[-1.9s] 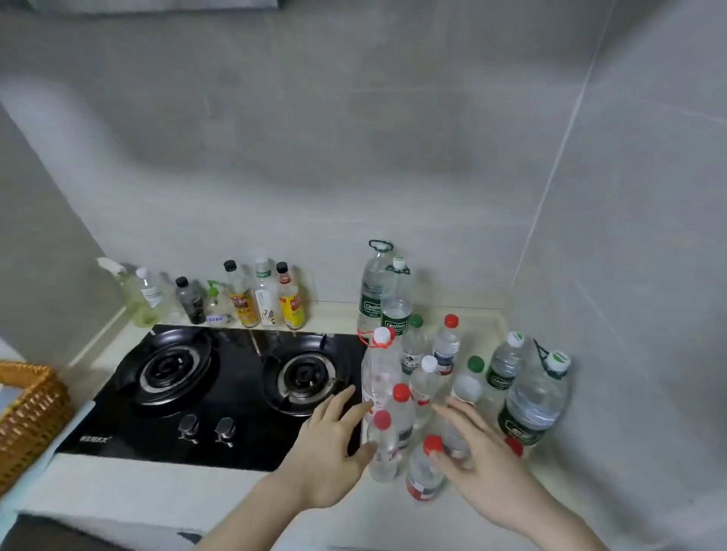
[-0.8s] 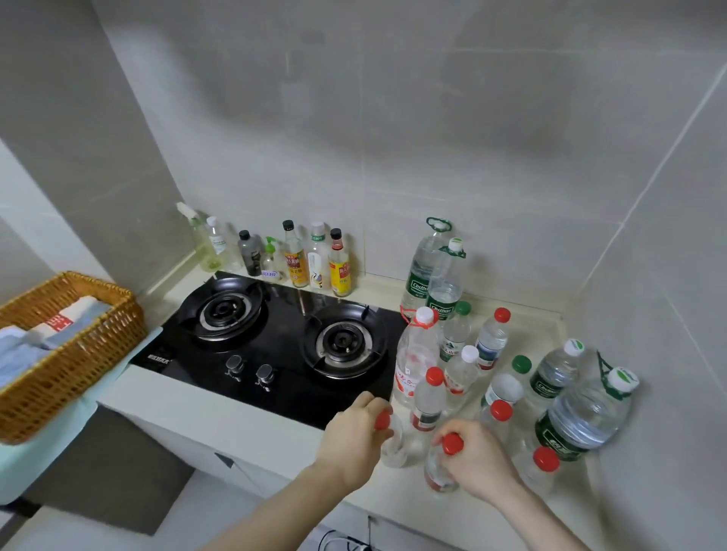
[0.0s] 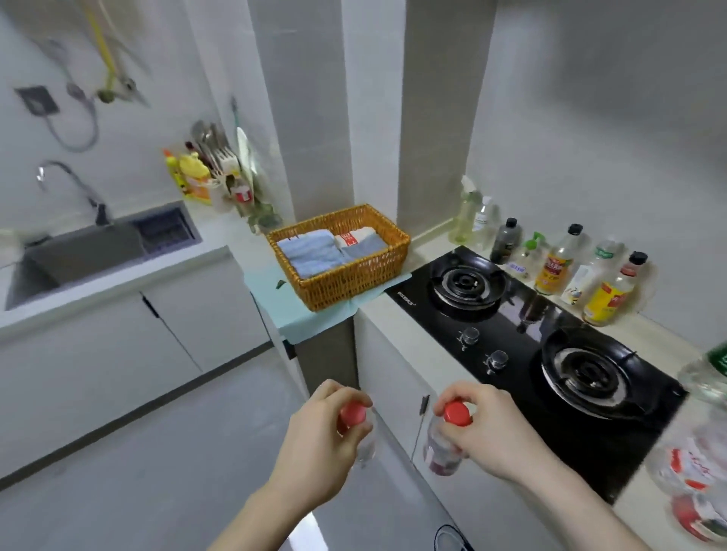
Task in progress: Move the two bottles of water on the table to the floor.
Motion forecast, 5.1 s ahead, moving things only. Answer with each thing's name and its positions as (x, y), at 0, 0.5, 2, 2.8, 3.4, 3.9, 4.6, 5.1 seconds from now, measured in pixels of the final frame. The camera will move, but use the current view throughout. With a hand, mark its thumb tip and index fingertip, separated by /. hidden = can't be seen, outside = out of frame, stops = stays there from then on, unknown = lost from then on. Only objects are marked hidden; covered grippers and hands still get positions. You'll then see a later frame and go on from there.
small clear bottle with pinkish-red cap: (361, 435) (153, 437) outside outside outside outside outside outside
small red-capped water bottle: (446, 441) (222, 396) outside outside outside outside outside outside
left hand: (368, 422)/(373, 411) (159, 418)/(157, 405) outside outside outside outside outside outside
right hand: (456, 430)/(441, 424) (224, 382)/(212, 378) outside outside outside outside outside outside

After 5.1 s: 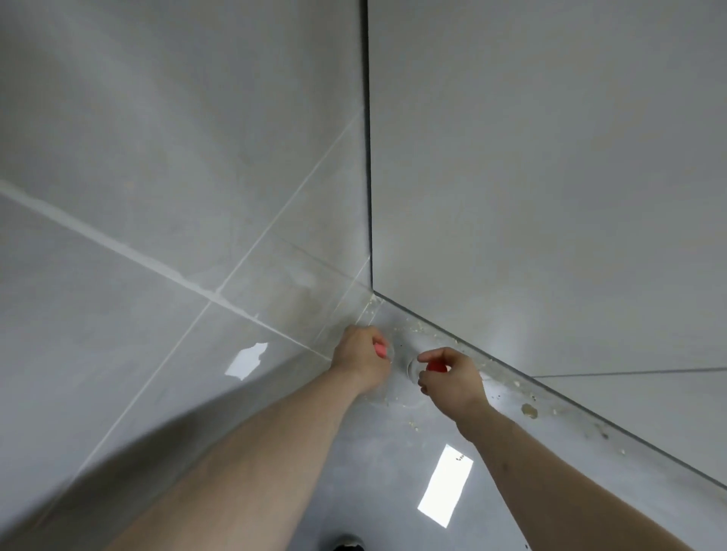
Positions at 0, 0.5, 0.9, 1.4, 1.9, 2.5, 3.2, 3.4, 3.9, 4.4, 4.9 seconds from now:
small red-capped water bottle: (424, 368) (420, 352) (429, 364) (429, 364) (429, 364) hidden hidden hidden hidden hidden hidden
left hand: (378, 359)/(389, 356) (387, 355)/(389, 319) (379, 424)/(389, 355) unknown
right hand: (433, 381)/(419, 365) (432, 371)/(421, 341) (487, 452)/(463, 380) unknown

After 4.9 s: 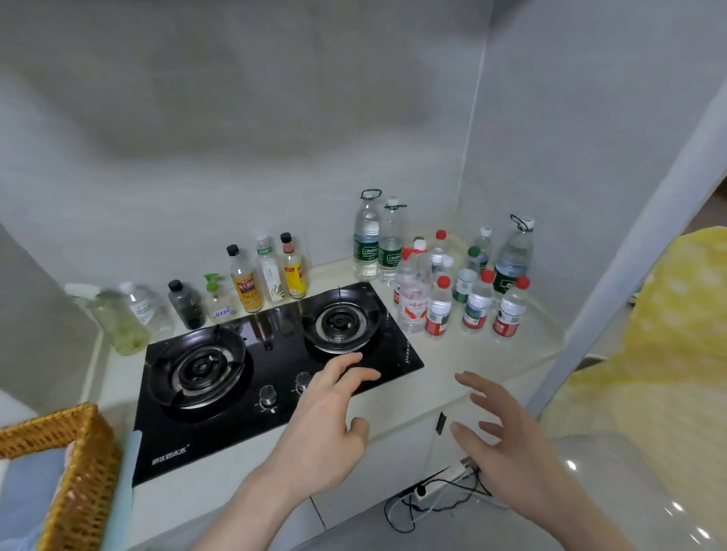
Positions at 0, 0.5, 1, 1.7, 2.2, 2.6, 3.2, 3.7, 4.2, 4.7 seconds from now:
small red-capped water bottle: (438, 307) (438, 307) (438, 307) (441, 301) (443, 306) (451, 325) (436, 376) (406, 526) outside outside
small red-capped water bottle: (478, 301) (478, 301) (478, 301) (480, 302) (479, 304) (479, 308) (451, 353) (407, 440) outside outside
left hand: (356, 420)/(382, 374) (437, 349)/(447, 314) (443, 301)/(450, 276) (463, 291)/(456, 269) (464, 286)/(458, 282) (466, 308)/(464, 299) (455, 350)/(451, 339) (428, 507)/(423, 494) outside outside
right hand: (454, 423)/(454, 376) (505, 323)/(502, 290) (503, 283)/(499, 260) (495, 277)/(479, 268) (489, 274)/(485, 276) (491, 283)/(489, 284) (463, 325)/(457, 327) (423, 420)/(417, 422) outside outside

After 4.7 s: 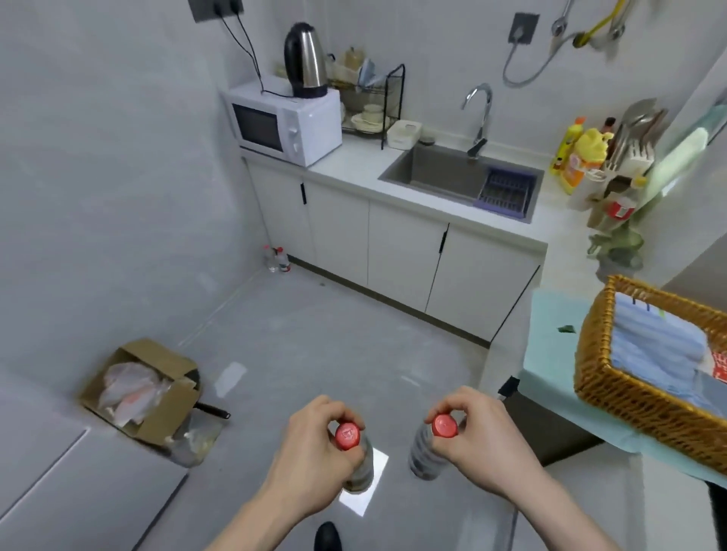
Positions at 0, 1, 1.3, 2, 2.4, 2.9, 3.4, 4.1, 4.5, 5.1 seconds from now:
small red-capped water bottle: (356, 459) (229, 253) (186, 230) (179, 177) (192, 157) (208, 168) (232, 199) (255, 244) stops
small red-capped water bottle: (432, 449) (288, 238) (244, 214) (221, 170) (226, 151) (223, 151) (246, 190) (265, 244) stops
left hand: (358, 448)/(363, 435) (231, 260)/(226, 248) (193, 231)/(188, 221) (182, 182)/(182, 174) (193, 163)/(194, 157) (209, 175)/(213, 172) (232, 207)/(235, 203) (255, 247)/(257, 247) (262, 250)/(264, 251) (257, 250)/(263, 250)
right hand: (437, 441)/(429, 430) (292, 236)/(284, 232) (250, 209)/(244, 205) (229, 172)/(223, 168) (232, 156)/(231, 154) (230, 162)/(229, 159) (250, 202)/(250, 199) (268, 252)/(268, 250) stops

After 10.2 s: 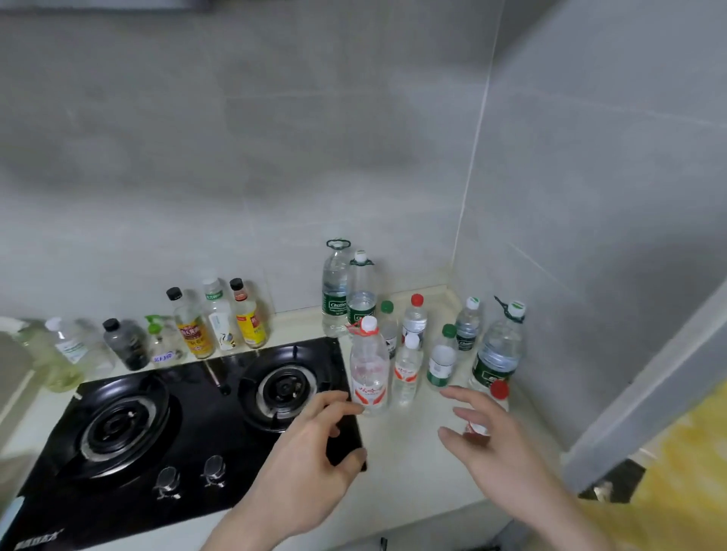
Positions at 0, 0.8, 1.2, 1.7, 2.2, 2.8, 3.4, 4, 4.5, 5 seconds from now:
large white-capped bottle with red handle: (369, 367) (369, 367) (369, 367) (373, 371) (391, 392) (402, 466) outside outside hidden hidden
small red-capped water bottle: (486, 411) (486, 411) (486, 411) (482, 410) (464, 402) (430, 417) outside outside outside hidden
left hand: (367, 455)/(368, 412) (373, 362)/(368, 328) (389, 363)/(378, 326) (384, 349)/(378, 349) (405, 341)/(405, 352) (414, 415)/(403, 433) outside outside unknown
right hand: (439, 436)/(435, 398) (474, 370)/(469, 345) (485, 385)/(476, 367) (488, 388)/(487, 382) (463, 382)/(462, 378) (430, 398)/(427, 393) outside outside unknown

